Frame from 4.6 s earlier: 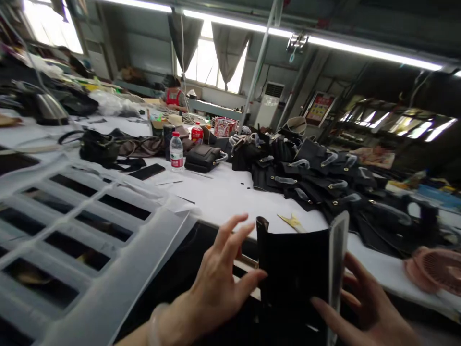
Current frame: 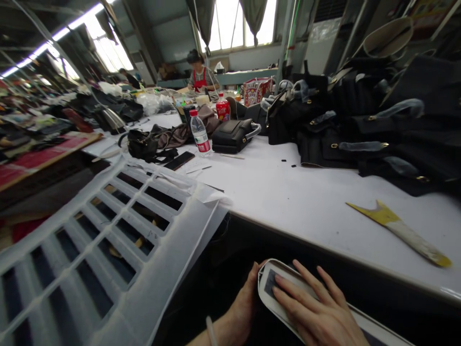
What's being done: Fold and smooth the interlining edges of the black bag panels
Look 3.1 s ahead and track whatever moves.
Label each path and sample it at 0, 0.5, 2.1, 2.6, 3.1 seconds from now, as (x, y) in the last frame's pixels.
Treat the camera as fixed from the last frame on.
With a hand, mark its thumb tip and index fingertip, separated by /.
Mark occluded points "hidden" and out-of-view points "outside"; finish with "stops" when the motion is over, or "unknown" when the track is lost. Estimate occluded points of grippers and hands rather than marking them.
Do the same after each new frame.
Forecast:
black bag with white-edged interlining panel: (317, 317) (324, 324) (335, 331) (333, 320) (335, 317)
left hand: (256, 263)/(279, 266) (254, 267)/(277, 272) (261, 268)/(277, 279) (270, 273)/(278, 275) (272, 269)/(273, 259)
right hand: (292, 308)/(273, 287) (276, 293)/(266, 283) (278, 290)/(269, 284) (278, 291)/(271, 280) (283, 285)/(275, 278)

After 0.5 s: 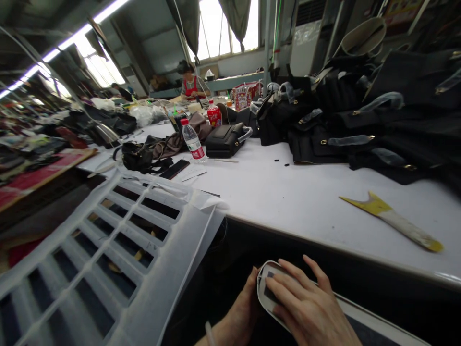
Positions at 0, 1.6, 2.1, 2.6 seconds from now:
black bag with white-edged interlining panel: (324, 319) (336, 326) (333, 314) (335, 311)
left hand: (254, 268)/(277, 272) (260, 269)/(278, 279) (268, 273)/(278, 275) (271, 268)/(273, 259)
right hand: (274, 292)/(264, 283) (277, 289)/(268, 284) (276, 290)/(269, 280) (281, 284)/(273, 277)

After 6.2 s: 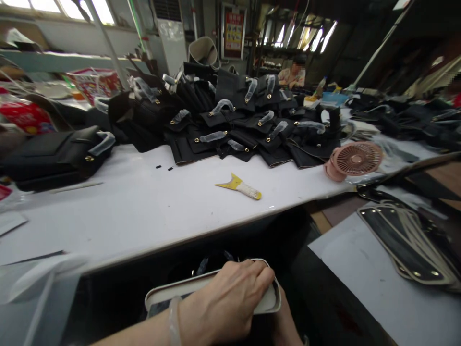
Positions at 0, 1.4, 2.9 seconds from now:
black bag with white-edged interlining panel: (205, 303) (203, 308) (216, 303)
left hand: (248, 300)/(264, 295) (262, 268)/(269, 275) (257, 269)/(267, 277)

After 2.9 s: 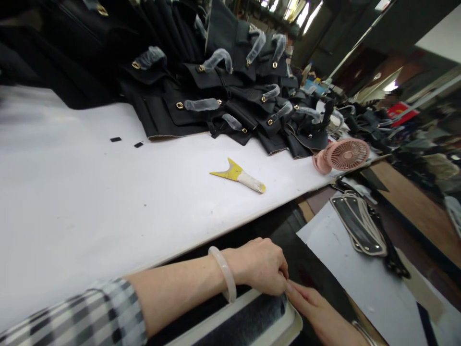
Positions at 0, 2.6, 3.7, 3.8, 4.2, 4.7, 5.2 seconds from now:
black bag with white-edged interlining panel: (234, 327) (223, 334) (224, 333) (224, 319) (206, 345) (204, 326) (196, 343)
left hand: (283, 283)/(288, 285) (270, 296)/(263, 290) unknown

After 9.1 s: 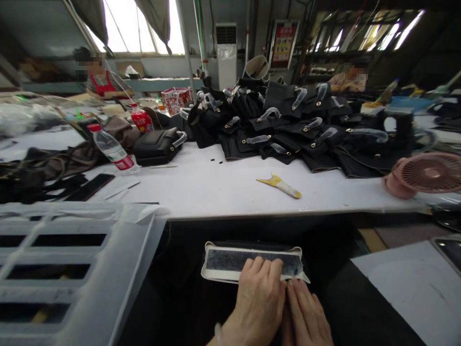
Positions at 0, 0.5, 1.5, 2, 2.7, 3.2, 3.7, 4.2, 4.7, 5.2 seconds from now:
yellow forked scraper tool: (280, 185) (280, 185) (280, 185) (280, 185) (280, 185) (297, 185) (301, 208) (306, 238) (349, 309) (315, 300)
left hand: (276, 279)/(282, 280) (250, 274)/(251, 286) unknown
right hand: (289, 309)/(293, 288) (263, 301)/(267, 281) (216, 300)/(215, 279) (213, 293)/(212, 281) (282, 199)/(282, 193) (298, 196)/(300, 195) (299, 250)/(301, 252) (289, 254)/(298, 248) (329, 296)/(334, 318) (315, 287)/(311, 315)

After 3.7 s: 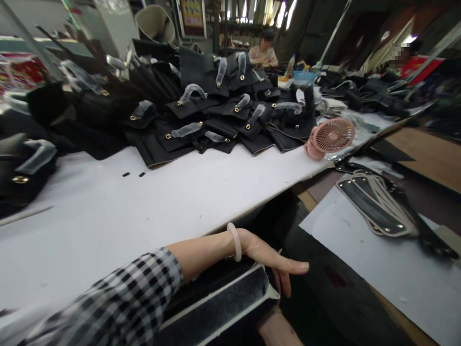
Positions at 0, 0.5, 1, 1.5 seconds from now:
black bag with white-edged interlining panel: (216, 311) (218, 305) (222, 303) (227, 304)
yellow forked scraper tool: (253, 205) (265, 242) (311, 287) (288, 317)
left hand: (311, 271)/(285, 300) (258, 304)/(283, 297) (266, 303)/(284, 291) (274, 300)/(291, 274)
right hand: (261, 262)/(264, 258) (253, 274)/(260, 258) (296, 286)/(302, 298) (286, 307)/(288, 332)

